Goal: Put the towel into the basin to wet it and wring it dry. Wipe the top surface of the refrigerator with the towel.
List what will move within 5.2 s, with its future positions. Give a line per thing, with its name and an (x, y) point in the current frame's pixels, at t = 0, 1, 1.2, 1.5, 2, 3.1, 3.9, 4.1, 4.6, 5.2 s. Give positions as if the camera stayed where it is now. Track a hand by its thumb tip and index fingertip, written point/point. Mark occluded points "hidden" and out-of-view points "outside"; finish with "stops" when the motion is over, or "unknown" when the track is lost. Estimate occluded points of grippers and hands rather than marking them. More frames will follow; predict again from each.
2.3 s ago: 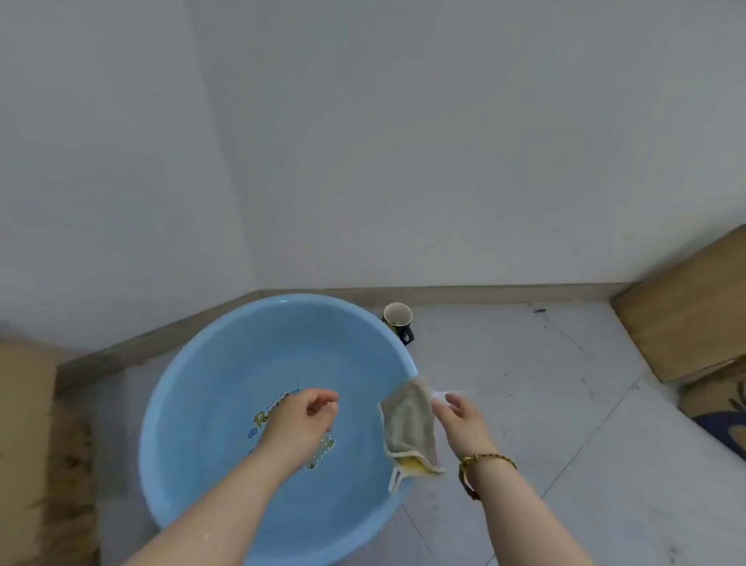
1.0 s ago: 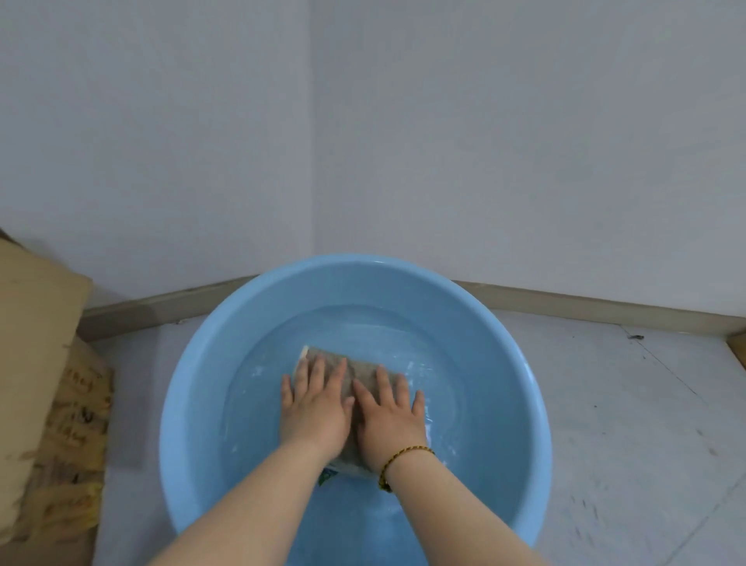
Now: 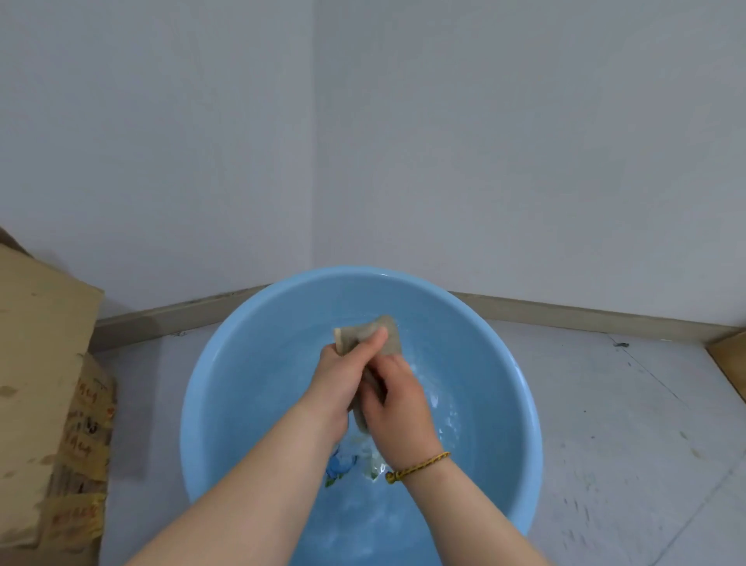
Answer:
gray towel: (366, 362) (368, 450) (377, 427) (400, 446) (373, 397) (378, 431) hidden hidden hidden hidden
left hand: (379, 329)/(380, 337) (405, 468)/(405, 446) (356, 442)/(361, 416) (359, 436)/(372, 415) (376, 331)/(382, 367) (379, 345)/(369, 368) unknown
right hand: (358, 374)/(341, 364) (393, 388)/(376, 380) (389, 409)/(371, 382) (372, 456)/(384, 444) (414, 374)/(393, 379) (354, 460)/(378, 450) unknown

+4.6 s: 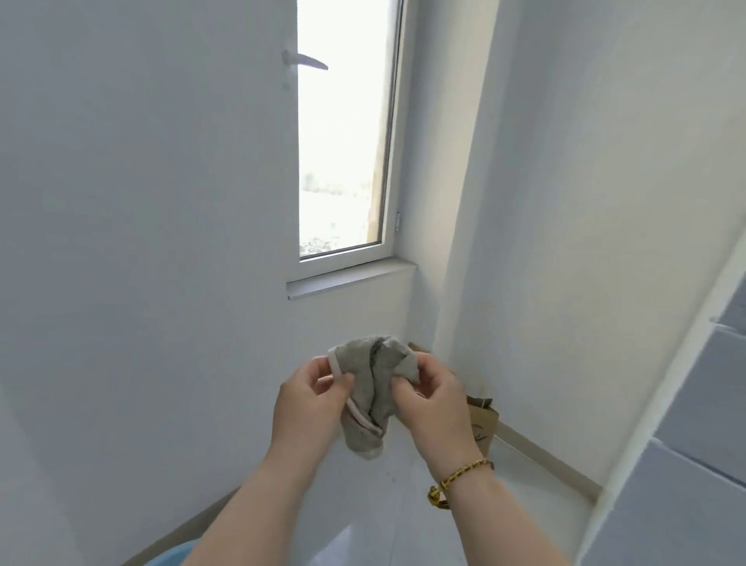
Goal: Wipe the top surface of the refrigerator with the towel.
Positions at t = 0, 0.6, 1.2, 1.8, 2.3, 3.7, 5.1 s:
gray towel: (372, 392) outside outside outside outside outside outside
left hand: (348, 369)/(355, 364) outside outside outside outside outside outside
right hand: (388, 374)/(383, 373) outside outside outside outside outside outside

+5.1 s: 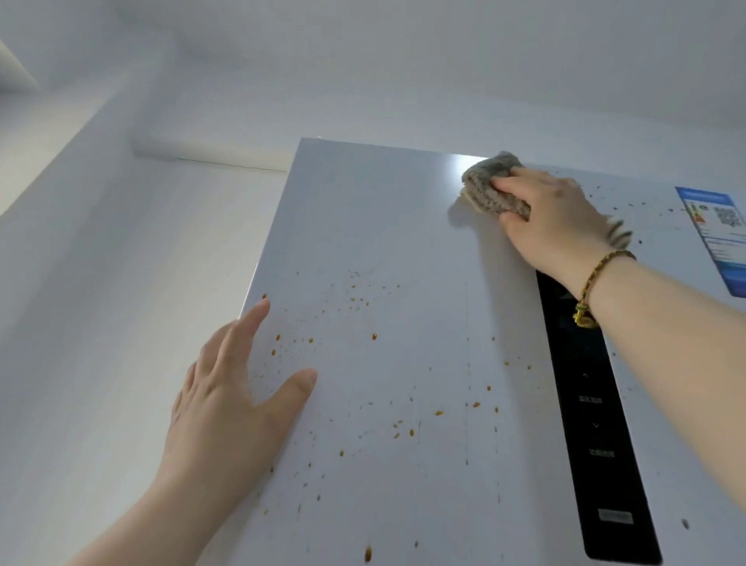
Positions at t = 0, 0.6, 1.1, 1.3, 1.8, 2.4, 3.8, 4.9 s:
gray towel: (515, 198) (639, 184) (587, 200) (673, 179) (667, 231) (652, 387) outside outside
left hand: (318, 359)/(267, 280) (556, 401)/(526, 305) (553, 336)/(528, 289) (553, 336)/(539, 284) (628, 379)/(548, 300) (640, 391)/(533, 304) outside/(704, 313) outside
right hand: (503, 202)/(488, 167) (631, 198)/(626, 167) (590, 207)/(558, 177) (670, 182)/(652, 166) (653, 234)/(629, 200) (669, 417)/(607, 386) outside/(739, 214) outside

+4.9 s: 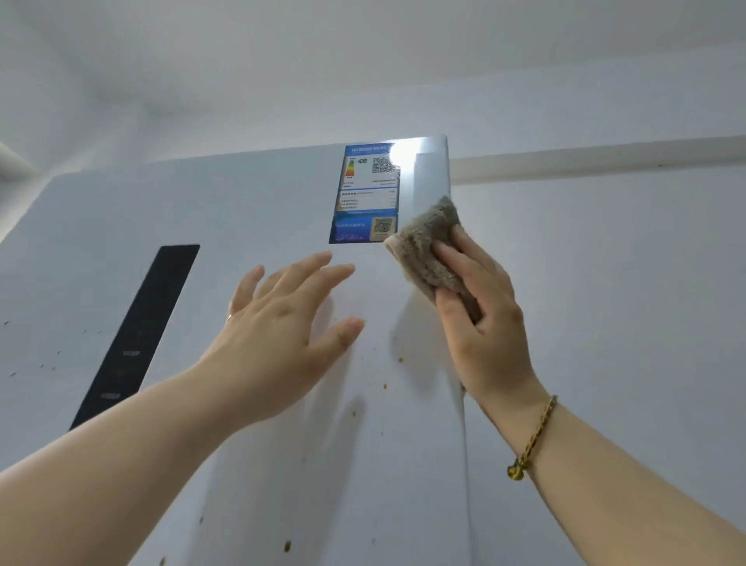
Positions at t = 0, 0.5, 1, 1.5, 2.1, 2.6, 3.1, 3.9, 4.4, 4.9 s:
gray towel: (437, 259) (442, 169) (456, 214) (456, 236) (411, 263) (331, 323) (155, 411) (37, 503) outside (10, 379)
left hand: (354, 313)/(359, 241) (414, 340)/(403, 267) (414, 342)/(415, 287) (414, 353)/(417, 297) (277, 317)/(325, 250) (23, 337)/(58, 274) outside outside outside outside
right hand: (436, 283)/(417, 238) (437, 172)/(435, 138) (449, 198)/(440, 174) (453, 220)/(448, 189) (392, 271)/(357, 241) (301, 356)/(310, 311) (127, 419)/(146, 385) (8, 511)/(43, 463) outside outside

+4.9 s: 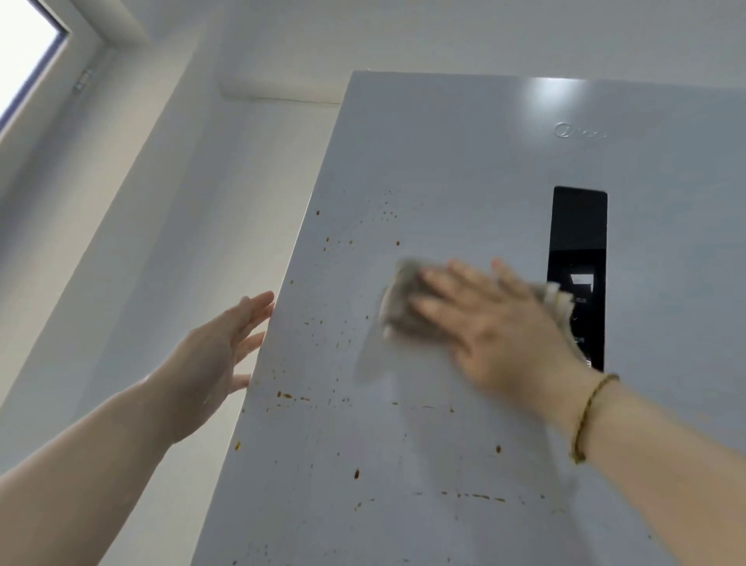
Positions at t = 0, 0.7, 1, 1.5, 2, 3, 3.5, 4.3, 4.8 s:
gray towel: (455, 306) (388, 268) (402, 200) (358, 234) (324, 370) (321, 501) (416, 523) (579, 516) outside
left hand: (247, 294)/(274, 283) (248, 330)/(282, 324) (247, 332)/(282, 322) (239, 344)/(277, 335) (231, 341)/(275, 346) (262, 342)/(291, 349) (283, 368)/(300, 357) (458, 482)/(436, 415) (530, 499)/(467, 417)
right hand: (450, 328)/(417, 292) (356, 299)/(352, 256) (385, 204)/(368, 174) (344, 240)/(320, 202) (288, 409)/(281, 368) (299, 550)/(265, 499) (404, 547)/(362, 497) (567, 547)/(526, 492) outside/(647, 550)

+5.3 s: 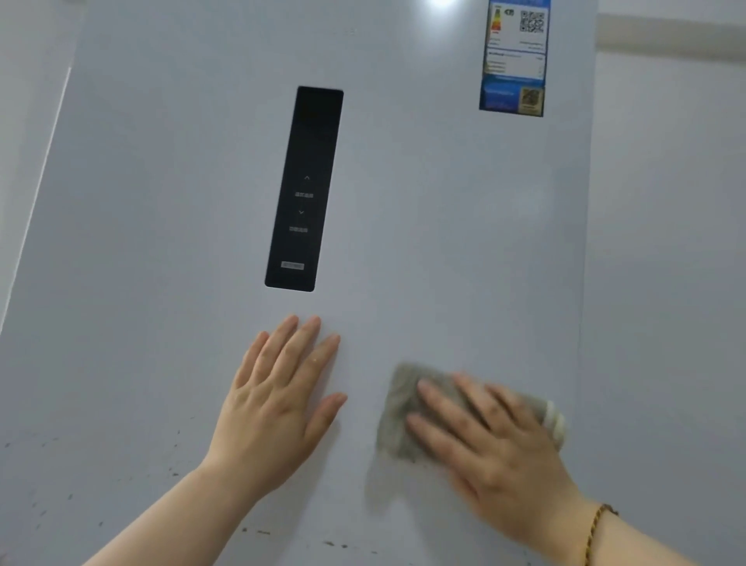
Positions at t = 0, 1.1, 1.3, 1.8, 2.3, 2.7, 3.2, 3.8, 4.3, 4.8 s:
gray towel: (455, 417) (525, 378) (524, 371) (508, 409) (519, 409) (514, 400) (459, 414) (309, 449) (249, 361) (175, 407)
left hand: (340, 372)/(325, 335) (360, 372)/(328, 333) (356, 372)/(328, 334) (345, 380)/(327, 346) (340, 411)/(324, 365) (342, 412)/(324, 364) (301, 419)/(321, 370) (123, 393)/(125, 345) (27, 381)/(37, 327) outside
right hand: (443, 432)/(412, 397) (509, 393)/(491, 357) (507, 386)/(499, 344) (488, 421)/(475, 384) (506, 424)/(491, 386) (512, 406)/(488, 374) (450, 427)/(435, 388) (292, 462)/(283, 429) (237, 386)/(235, 338) (166, 426)/(149, 391)

